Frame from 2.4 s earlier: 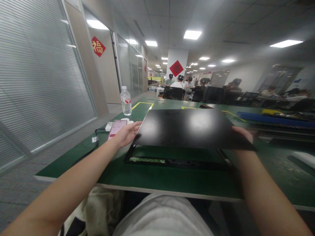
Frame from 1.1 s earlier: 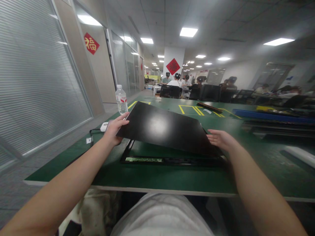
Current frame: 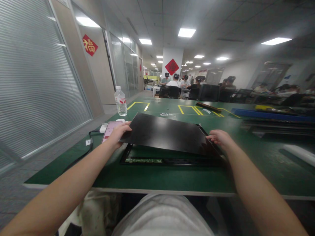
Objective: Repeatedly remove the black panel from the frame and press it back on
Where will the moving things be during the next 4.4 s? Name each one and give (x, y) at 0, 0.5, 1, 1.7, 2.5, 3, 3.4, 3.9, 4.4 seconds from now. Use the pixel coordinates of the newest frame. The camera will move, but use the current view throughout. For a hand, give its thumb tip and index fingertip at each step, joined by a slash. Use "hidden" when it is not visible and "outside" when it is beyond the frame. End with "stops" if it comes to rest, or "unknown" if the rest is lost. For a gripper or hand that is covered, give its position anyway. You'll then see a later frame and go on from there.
left hand: (132, 130)/(136, 123) (137, 133)/(140, 127) (139, 134)/(141, 127) (140, 136)/(142, 130) stops
right hand: (209, 134)/(210, 132) (209, 135)/(212, 133) (210, 135)/(211, 133) (209, 137)/(209, 136) (210, 138)/(208, 137) (210, 138)/(208, 138) (211, 130)/(208, 132) (222, 125)/(209, 123) (222, 125)/(210, 124)

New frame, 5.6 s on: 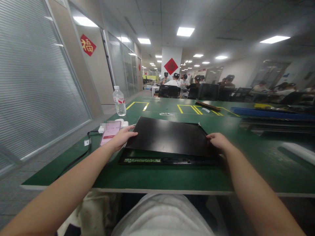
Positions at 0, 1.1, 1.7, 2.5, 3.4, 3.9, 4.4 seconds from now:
left hand: (139, 134)/(139, 127) (140, 139)/(138, 132) stops
right hand: (211, 142)/(205, 138) (209, 141)/(205, 137) (205, 139)/(205, 137) stops

